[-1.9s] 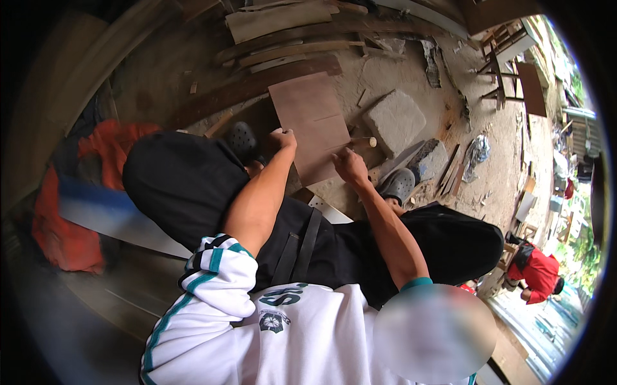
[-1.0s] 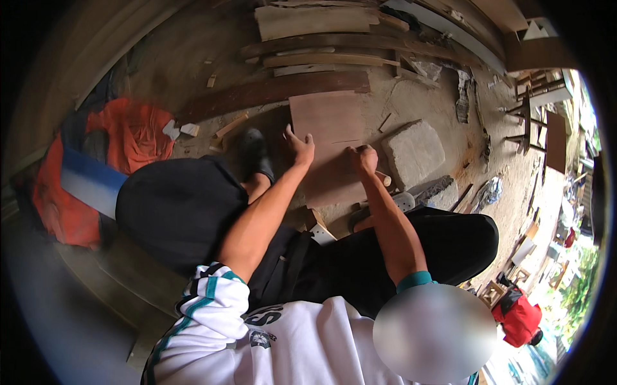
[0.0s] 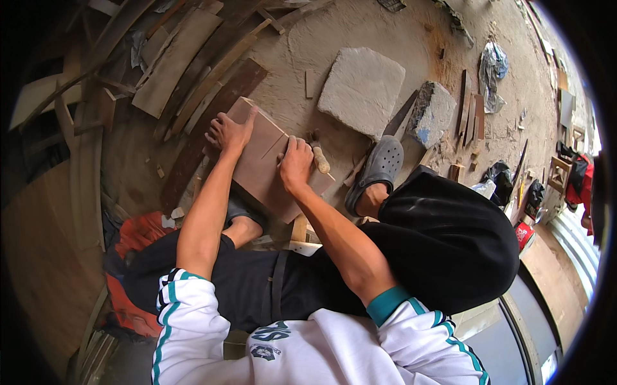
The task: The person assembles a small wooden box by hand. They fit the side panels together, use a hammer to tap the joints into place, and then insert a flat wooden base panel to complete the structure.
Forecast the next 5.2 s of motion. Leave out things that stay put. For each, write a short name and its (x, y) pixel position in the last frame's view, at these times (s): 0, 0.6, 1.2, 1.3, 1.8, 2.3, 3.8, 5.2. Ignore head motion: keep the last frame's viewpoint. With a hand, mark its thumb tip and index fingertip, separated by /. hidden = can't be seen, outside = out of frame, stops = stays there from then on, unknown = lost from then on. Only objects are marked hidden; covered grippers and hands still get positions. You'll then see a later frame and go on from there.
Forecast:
small wooden box with plywood base panel: (270, 159) (266, 161) (264, 154) (266, 154) (276, 150) (279, 145) (172, 175) (214, 168)
left hand: (254, 112)/(222, 114) (234, 109)/(210, 106) (243, 166)/(241, 166) (245, 166)/(243, 168) (252, 165)/(253, 168) (253, 160)/(248, 161) (164, 214)/(169, 192) (191, 200)/(205, 181)
right hand: (281, 155)/(291, 137) (280, 156)/(290, 143) (293, 142)/(298, 138) (297, 136)/(301, 137) (301, 134)/(309, 129) (294, 126)/(304, 124) (231, 187)/(210, 177) (229, 185)/(223, 170)

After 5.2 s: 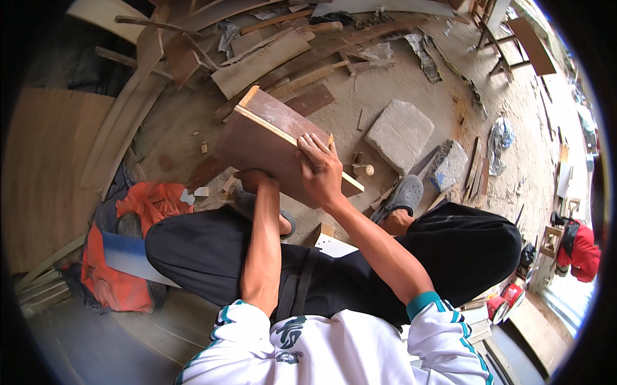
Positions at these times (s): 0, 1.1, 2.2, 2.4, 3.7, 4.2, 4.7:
small wooden box with plywood base panel: (279, 147) (305, 173) stops
left hand: (235, 174)/(252, 166) (279, 163)/(273, 180) (300, 172)/(270, 175) (301, 173)/(272, 176) (306, 157)/(285, 123) stops
right hand: (300, 155)/(301, 141) (329, 155)/(332, 152) (333, 163)/(340, 157) (333, 165)/(339, 158) (326, 169)/(334, 164) (331, 196)/(337, 191) (325, 181)/(340, 171)

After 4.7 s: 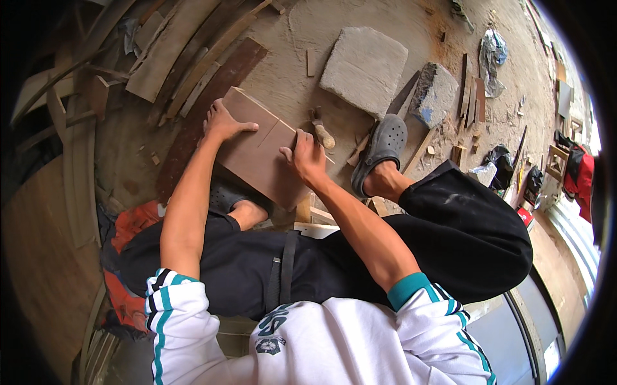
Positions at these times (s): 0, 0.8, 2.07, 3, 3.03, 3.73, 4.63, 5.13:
small wooden box with plywood base panel: (263, 147) (264, 146) (264, 147) (94, 183) (107, 176) (412, 78) (380, 84) (384, 82)
left hand: (255, 130)/(218, 101) (258, 128)/(221, 99) (237, 139)/(228, 156) (111, 224)/(100, 172) (110, 220)/(108, 163) (330, 14)/(353, 37) (339, 54)/(338, 47) (349, 48)/(348, 44)
right hand: (286, 150)/(300, 133) (282, 147)/(297, 135) (258, 129)/(272, 121) (261, 189)/(69, 71) (284, 187)/outside (439, 121)/(454, 102) (404, 111)/(411, 102) (404, 115)/(410, 107)

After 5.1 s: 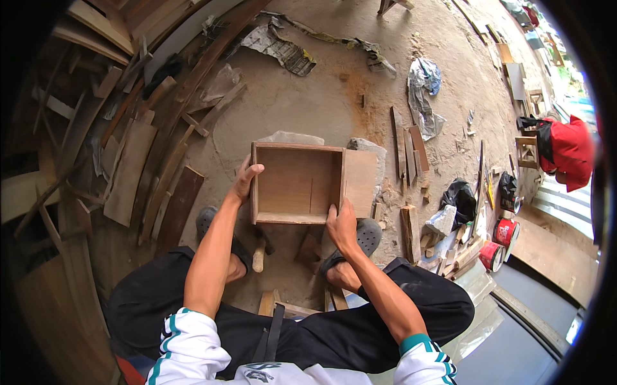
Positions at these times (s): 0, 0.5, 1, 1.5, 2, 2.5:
small wooden box with plywood base panel: (306, 184) (307, 178) (308, 176) stops
left hand: (261, 168)/(267, 154) (263, 161)/(268, 156) (270, 162)/(262, 161) (270, 174)/(258, 174) (261, 180)/(255, 175) (270, 175)/(260, 168)
right hand: (334, 207)/(339, 196) (334, 200)/(339, 191) (332, 198)/(338, 192) (328, 193)/(329, 193) (330, 192)/(331, 191) (329, 190)/(331, 186)

